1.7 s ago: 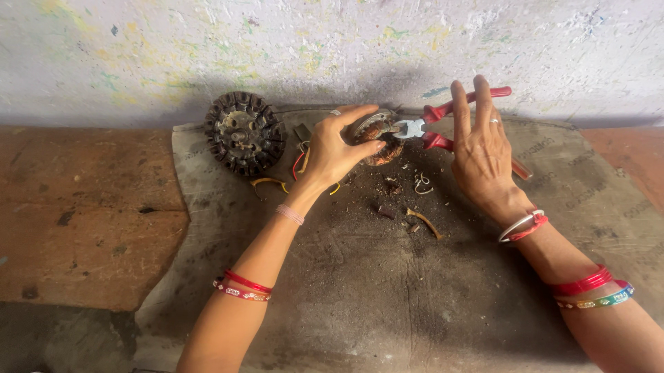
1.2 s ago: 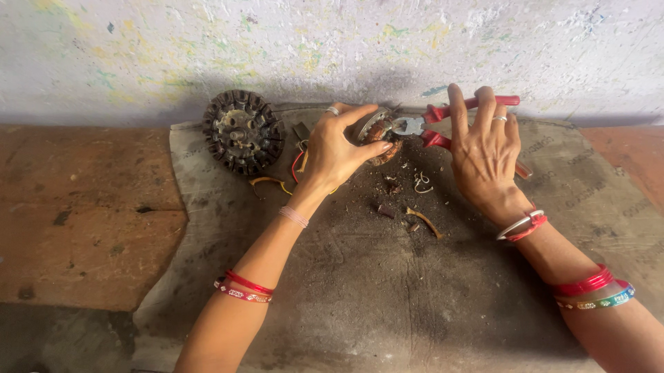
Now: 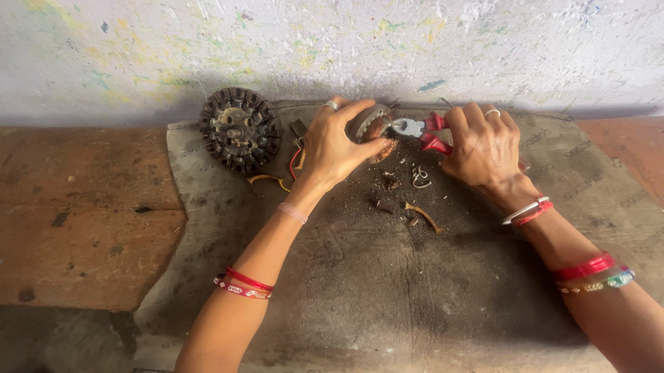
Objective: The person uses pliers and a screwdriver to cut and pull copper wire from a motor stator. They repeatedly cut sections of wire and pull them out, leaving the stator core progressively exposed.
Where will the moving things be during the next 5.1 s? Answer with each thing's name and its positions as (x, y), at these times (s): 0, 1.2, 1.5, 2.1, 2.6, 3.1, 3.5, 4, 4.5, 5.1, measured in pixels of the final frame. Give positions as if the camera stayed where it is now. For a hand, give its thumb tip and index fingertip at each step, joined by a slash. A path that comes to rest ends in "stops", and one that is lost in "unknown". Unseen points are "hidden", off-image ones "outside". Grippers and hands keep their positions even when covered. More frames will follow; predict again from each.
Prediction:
small motor stator with copper windings: (375, 133) (374, 141) (371, 137) (373, 147) (373, 140) (375, 143) (377, 139) (374, 139) (371, 151) (374, 143)
red-handled pliers: (434, 133) (434, 144) (435, 135) (437, 142) (432, 135) (431, 132) (431, 126) (430, 130) (429, 148) (444, 128)
left hand: (386, 147)/(370, 105) (368, 156)/(389, 118) (372, 155)/(383, 115) (366, 168)/(385, 128) (372, 151)/(383, 116) (372, 152)/(383, 116) (381, 147)/(374, 112) (376, 148)/(373, 109) (365, 157)/(384, 125) (366, 152)/(382, 118)
right hand: (440, 142)/(454, 122) (462, 160)/(444, 132) (432, 134)/(460, 125) (443, 136)/(462, 123) (451, 142)/(450, 122) (452, 145)/(446, 109) (453, 147)/(450, 97) (443, 145)/(455, 120) (441, 153)/(444, 139) (447, 131)/(457, 112)

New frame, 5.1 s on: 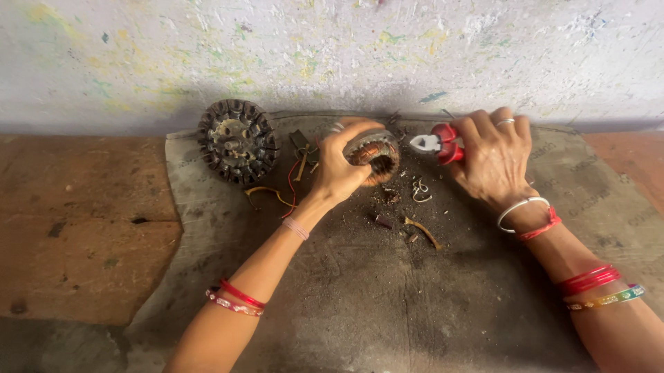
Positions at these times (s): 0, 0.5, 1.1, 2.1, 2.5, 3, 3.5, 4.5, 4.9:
small motor stator with copper windings: (373, 156) (376, 152) (366, 144) (384, 162) (384, 158) (358, 149) (361, 144) stops
red-handled pliers: (445, 143) (435, 142) (431, 158) (447, 168) (447, 168) (423, 170) (436, 151) (422, 133) (421, 139)
left hand: (366, 166)/(382, 132) (384, 175)/(383, 140) (379, 168)/(377, 119) (396, 191)/(396, 142) (394, 182)/(391, 140) (368, 188)/(370, 123) (368, 176)/(364, 117) (370, 170)/(355, 112) (372, 171)/(355, 112)
right hand: (448, 145)/(458, 127) (450, 156)/(446, 125) (431, 171)/(445, 152) (408, 169)/(408, 147) (401, 167)/(411, 142) (423, 198)/(417, 160) (444, 169)/(438, 142) (454, 155)/(442, 119) (451, 163)/(443, 115)

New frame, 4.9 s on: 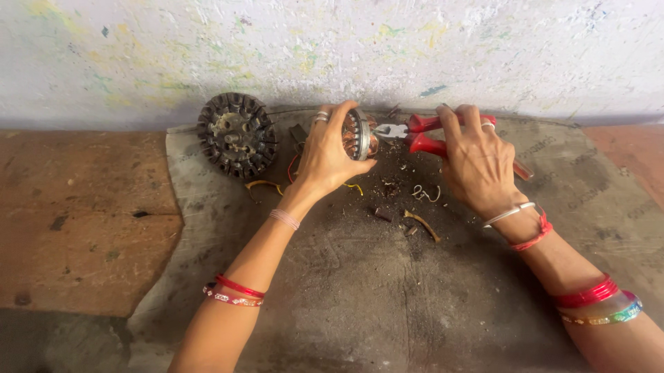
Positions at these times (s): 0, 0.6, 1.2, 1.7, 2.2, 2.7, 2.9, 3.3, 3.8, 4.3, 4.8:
small motor stator with copper windings: (359, 136) (364, 140) (367, 141) (367, 140) (357, 132) (355, 138) (355, 142) (360, 139) (362, 140) (368, 147) (371, 150)
red-handled pliers: (421, 134) (423, 138) (418, 146) (419, 148) (431, 139) (422, 148) (421, 149) (421, 140) (419, 142) (418, 144) (415, 155)
left hand: (372, 166)/(355, 106) (375, 170)/(358, 106) (379, 169)/(351, 107) (377, 171)/(352, 107) (381, 159)/(356, 105) (366, 131)/(352, 114) (360, 125)/(350, 110) (373, 173)/(364, 110) (372, 168)/(363, 110) (374, 171)/(364, 111) (376, 172)/(359, 116)
right hand: (452, 158)/(444, 109) (452, 146)/(454, 118) (442, 151)/(447, 142) (432, 171)/(436, 140) (422, 159)/(447, 144) (415, 168)/(436, 144) (413, 167)/(435, 144) (420, 159)/(437, 141) (431, 167)/(436, 127) (431, 162)/(439, 125) (436, 162)/(443, 156)

